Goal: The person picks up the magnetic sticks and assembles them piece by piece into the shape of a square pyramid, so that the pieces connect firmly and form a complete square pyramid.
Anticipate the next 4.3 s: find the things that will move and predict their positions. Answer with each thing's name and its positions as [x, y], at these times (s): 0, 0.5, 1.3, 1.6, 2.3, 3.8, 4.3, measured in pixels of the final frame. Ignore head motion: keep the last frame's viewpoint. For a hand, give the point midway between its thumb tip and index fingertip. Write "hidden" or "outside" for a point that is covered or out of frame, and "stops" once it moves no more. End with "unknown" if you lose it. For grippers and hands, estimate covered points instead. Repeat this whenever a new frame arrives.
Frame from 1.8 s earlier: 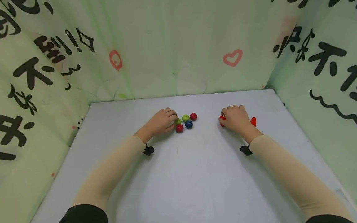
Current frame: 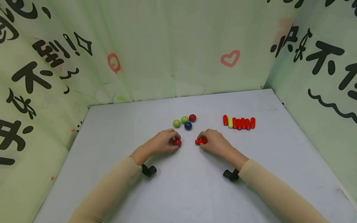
blue magnetic ball: [188, 126] [188, 126] [188, 126] [190, 127] [202, 137] [191, 154] [191, 155]
red magnetic stick: [201, 142] [192, 145] [191, 147] [191, 147] [191, 147] [183, 147] [183, 148]
left hand: [184, 143] [186, 146] [187, 147] [187, 147] [187, 147] [182, 141] [190, 148]
right hand: [204, 142] [195, 146] [194, 129] [195, 127] [204, 137] [221, 124] [225, 123]

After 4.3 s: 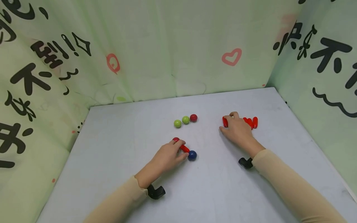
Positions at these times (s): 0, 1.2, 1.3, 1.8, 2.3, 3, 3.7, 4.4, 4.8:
red magnetic ball: [176, 141] [180, 138] [181, 138] [182, 138] [182, 138] [183, 138] [183, 139] [179, 139] [177, 138]
blue magnetic ball: [192, 155] [184, 158] [184, 158] [184, 158] [184, 158] [184, 158] [184, 158] [180, 158] [180, 157]
red magnetic ball: [194, 118] [194, 118] [194, 118] [194, 118] [194, 118] [194, 118] [207, 136] [207, 146] [205, 152]
red magnetic stick: [225, 122] [199, 151] [197, 153] [192, 159] [195, 160] [195, 160] [196, 161] [191, 161] [191, 159]
left hand: [191, 148] [188, 152] [188, 152] [188, 151] [189, 152] [189, 152] [196, 160] [190, 160] [191, 159]
right hand: [227, 123] [204, 150] [202, 153] [197, 157] [199, 147] [201, 122] [209, 136] [209, 146] [207, 153]

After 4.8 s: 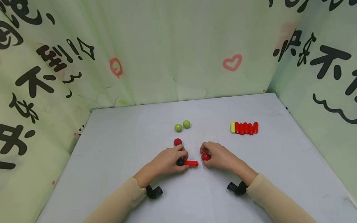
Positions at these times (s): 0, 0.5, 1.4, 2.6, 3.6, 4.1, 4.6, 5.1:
red magnetic ball: [178, 142] [180, 143] [180, 141] [187, 138] [190, 139] [198, 142] stops
blue magnetic ball: [180, 162] [181, 162] [180, 161] hidden [173, 148] [178, 146] stops
red magnetic ball: [206, 157] [203, 158] [201, 160] [184, 168] stops
red magnetic stick: hidden hidden hidden [180, 144] [181, 144] [188, 144] stops
red magnetic stick: [191, 164] [190, 160] [190, 161] [178, 160] [177, 158] stops
yellow-green magnetic stick: [233, 128] [233, 128] [233, 128] [233, 128] [223, 138] [209, 151] [195, 163] [191, 164]
left hand: [191, 163] [191, 161] [190, 161] [181, 154] [183, 154] [186, 155] [186, 160] [186, 160]
right hand: [207, 157] [204, 160] [202, 162] [227, 130] [228, 138] [213, 151] [200, 162] [196, 163]

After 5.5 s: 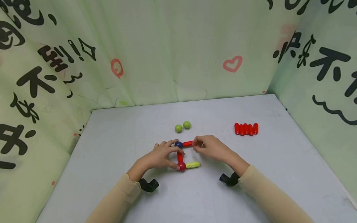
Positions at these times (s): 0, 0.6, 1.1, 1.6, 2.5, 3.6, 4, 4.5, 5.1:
red magnetic ball: [198, 142] [199, 142] [199, 142] [199, 143] [199, 142] [189, 140] [180, 145] stops
blue magnetic ball: [178, 146] [178, 146] [178, 146] [179, 145] [179, 145] [178, 160] [178, 165] stops
red magnetic ball: [182, 167] [182, 167] [182, 167] [181, 167] [181, 167] [187, 169] [201, 169] stops
green magnetic ball: [187, 125] [187, 125] [203, 130] [213, 144] [203, 162] [203, 154] [202, 148] [201, 147] hidden
red magnetic stick: [187, 144] [189, 144] [188, 144] [189, 144] [189, 144] [182, 145] [180, 152] [180, 158] [180, 158]
red magnetic stick: [180, 158] [180, 158] [180, 158] [180, 157] [180, 158] [180, 160] [190, 168] stops
yellow-green magnetic stick: [193, 165] [193, 165] [192, 165] [192, 165] [192, 164] [196, 161] [202, 158] stops
red magnetic stick: [237, 129] [237, 129] [237, 129] [237, 129] [237, 129] [229, 131] [220, 136] [193, 136] [188, 144]
left hand: [187, 161] [187, 161] [186, 161] [186, 161] [186, 160] [186, 161] [188, 167] [184, 145] [186, 145]
right hand: [198, 147] [196, 128] [204, 131] [215, 145] [203, 162] [232, 134] [224, 136] [198, 137] [192, 144]

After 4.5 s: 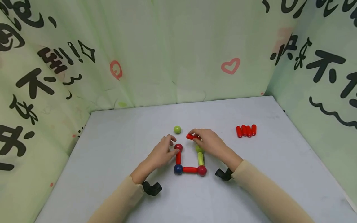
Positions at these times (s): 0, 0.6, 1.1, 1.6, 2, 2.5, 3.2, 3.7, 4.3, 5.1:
red magnetic ball: [178, 148] [178, 148] [178, 148] hidden hidden hidden [172, 168] [178, 170] stops
blue magnetic ball: [178, 169] [178, 169] [178, 170] [178, 171] [179, 171] [184, 176] [196, 172] [201, 166] stops
red magnetic ball: [202, 170] [202, 170] [202, 171] [202, 170] [202, 170] [202, 163] [199, 150] [197, 145] stops
green magnetic ball: [199, 149] hidden hidden [199, 148] [198, 148] [187, 147] [178, 147] stops
red magnetic stick: [178, 159] [178, 159] [178, 160] [178, 163] [178, 165] [177, 168] [184, 170] [189, 168] stops
red magnetic stick: [190, 170] [190, 170] [190, 171] [191, 171] [191, 170] [193, 170] [198, 160] [199, 155] stops
yellow-green magnetic stick: [201, 159] [201, 162] [200, 161] [200, 158] [200, 159] [194, 155] [188, 149] stops
red magnetic stick: [192, 137] [186, 145] [186, 149] [188, 149] [191, 149] [182, 150] [175, 160] [178, 160] stops
red magnetic stick: [239, 132] [239, 132] [239, 132] [239, 132] [239, 132] [233, 134] [225, 138] [203, 135] [195, 139] [196, 139]
left hand: [183, 146] [184, 147] [184, 147] [192, 147] [198, 147] [190, 146] [183, 148] [185, 147] stops
right hand: [196, 138] [190, 145] [191, 147] [203, 138] [234, 135] [236, 136] [227, 138] [206, 135] [199, 141] [201, 139]

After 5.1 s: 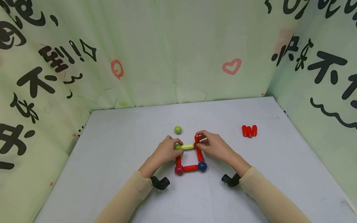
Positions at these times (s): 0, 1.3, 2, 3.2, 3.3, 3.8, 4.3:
red magnetic ball: [179, 170] [200, 173] [202, 174] [203, 167] [205, 162] [207, 148] [207, 144]
blue magnetic ball: [202, 167] [203, 152] [203, 152] [199, 146] [197, 143] [190, 137] [187, 141]
red magnetic ball: [197, 146] [183, 147] [183, 148] [179, 147] [178, 146] [177, 150] [182, 159]
green magnetic ball: [178, 147] [177, 167] [178, 169] [180, 168] [183, 167] [194, 164] [205, 165]
red magnetic stick: [191, 168] [201, 162] [202, 162] [201, 156] [201, 151] [198, 142] [197, 142]
red magnetic stick: [200, 155] [193, 149] [193, 150] [189, 147] [187, 145] [183, 143] [185, 149]
yellow-green magnetic stick: [187, 147] [179, 158] [180, 159] [179, 157] [180, 156] [185, 157] [193, 162]
red magnetic stick: [178, 160] [188, 170] [189, 172] [192, 167] [194, 165] [201, 155] [206, 153]
red magnetic stick: [197, 139] [181, 142] [180, 143] [177, 142] [175, 141] [174, 145] [180, 156]
red magnetic stick: [244, 131] [231, 134] [210, 138] [199, 140] [197, 136] [189, 130] [186, 135]
red magnetic stick: [249, 132] [249, 132] [249, 132] [235, 132] [234, 132] [229, 137] [215, 137]
left hand: [187, 147] [187, 147] [189, 147] [185, 146] [184, 146] [183, 149] [187, 159]
right hand: [202, 139] [234, 135] [214, 138] [232, 131] [235, 131] [233, 135] [219, 135]

